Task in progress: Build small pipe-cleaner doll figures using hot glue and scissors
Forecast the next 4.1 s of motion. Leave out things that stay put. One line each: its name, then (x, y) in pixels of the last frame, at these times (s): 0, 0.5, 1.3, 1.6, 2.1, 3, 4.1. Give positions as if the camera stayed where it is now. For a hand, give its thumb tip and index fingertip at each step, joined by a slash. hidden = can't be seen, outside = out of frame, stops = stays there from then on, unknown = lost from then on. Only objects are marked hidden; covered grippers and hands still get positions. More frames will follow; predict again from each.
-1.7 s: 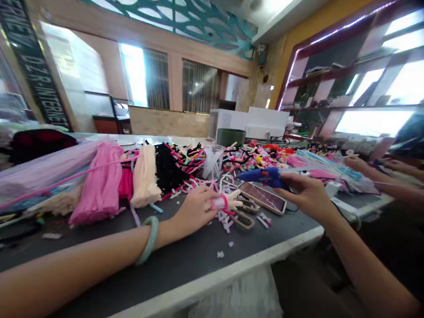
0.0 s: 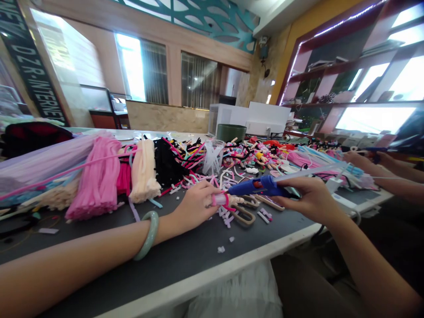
blue hot glue gun: (260, 186) (260, 188) (259, 191) (259, 195) (259, 196) stops
right hand: (274, 196)/(271, 185) (274, 198)/(271, 187) (275, 199)/(269, 190) (274, 203)/(269, 192) (274, 204)/(267, 195) stops

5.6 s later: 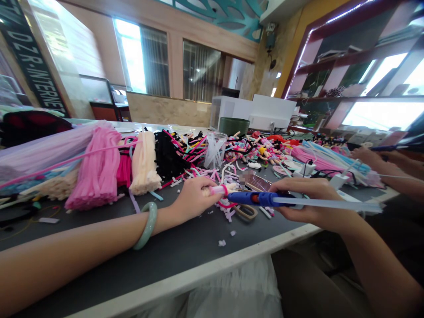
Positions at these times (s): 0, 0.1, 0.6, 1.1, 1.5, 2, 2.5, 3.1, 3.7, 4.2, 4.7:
blue hot glue gun: (258, 198) (258, 198) (259, 196) (259, 194) (261, 193) (270, 190) (266, 201) (263, 203) (262, 206) stops
right hand: (279, 205)/(269, 195) (279, 205)/(270, 195) (281, 203)/(271, 192) (281, 201)/(275, 190) (280, 200)/(275, 188) (280, 203)/(271, 181) (270, 209)/(261, 201) (266, 210)/(259, 202) (266, 211)/(261, 203) (267, 211)/(266, 206) (268, 212)/(268, 207)

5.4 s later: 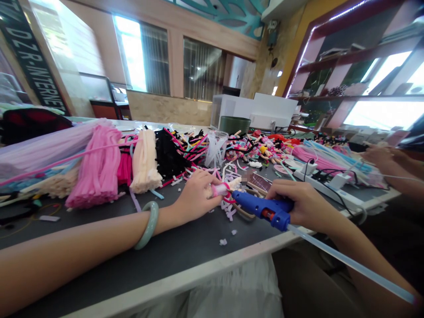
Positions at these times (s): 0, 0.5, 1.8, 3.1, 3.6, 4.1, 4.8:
blue hot glue gun: (266, 209) (267, 210) (266, 211) (264, 216) (263, 217) (262, 219) (260, 222)
right hand: (270, 212)/(271, 207) (271, 212)/(272, 207) (274, 211)/(274, 208) (277, 213)/(273, 211) (280, 215)/(274, 211) (276, 216)/(274, 214) (276, 218)/(273, 217)

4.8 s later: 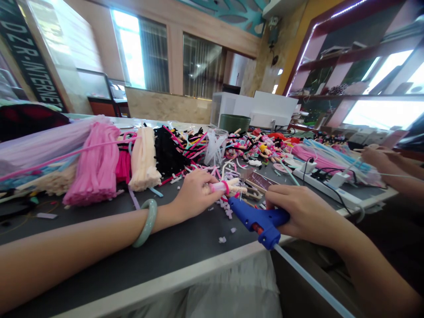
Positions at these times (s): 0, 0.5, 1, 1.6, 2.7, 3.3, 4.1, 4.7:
left hand: (222, 190)/(217, 188) (224, 190)/(219, 188) (223, 189)/(218, 188) (222, 185)/(217, 189) (222, 182)/(217, 194) (222, 182)/(218, 193) (222, 185)/(218, 194) (221, 180)/(216, 192)
right hand: (276, 216)/(273, 215) (274, 216)/(272, 215) (272, 215)/(268, 215) (268, 215)/(263, 212) (268, 213)/(266, 210) stops

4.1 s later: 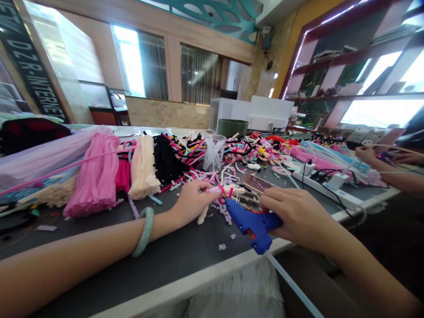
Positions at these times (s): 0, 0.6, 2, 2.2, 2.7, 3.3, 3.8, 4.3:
blue hot glue gun: (254, 223) (252, 224) (250, 222) (251, 222) (253, 222) (252, 218) (256, 210) (297, 166)
right hand: (268, 218)/(266, 214) (267, 218)/(265, 215) (265, 217)/(263, 212) (266, 216)/(265, 214) (267, 215)/(267, 213) (265, 214)/(259, 207) (260, 211)/(254, 201) (288, 176)/(294, 178)

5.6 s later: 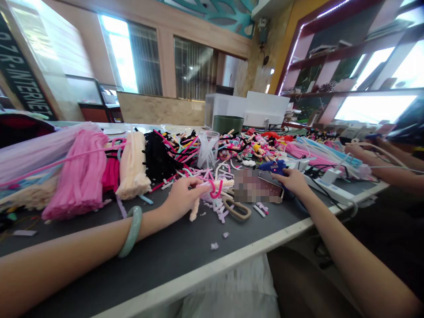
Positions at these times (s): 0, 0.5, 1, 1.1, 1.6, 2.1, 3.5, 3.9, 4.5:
blue hot glue gun: (274, 168) (275, 164) (281, 167) (282, 167) (285, 167) (280, 166) (282, 168) stops
right hand: (272, 173)/(279, 179) (272, 172)/(280, 178) (278, 174)/(287, 180) (278, 173)/(288, 180) (282, 173)/(288, 181) (276, 172)/(283, 179) (278, 176)/(281, 172) (275, 179)/(279, 183) (224, 196)/(224, 199)

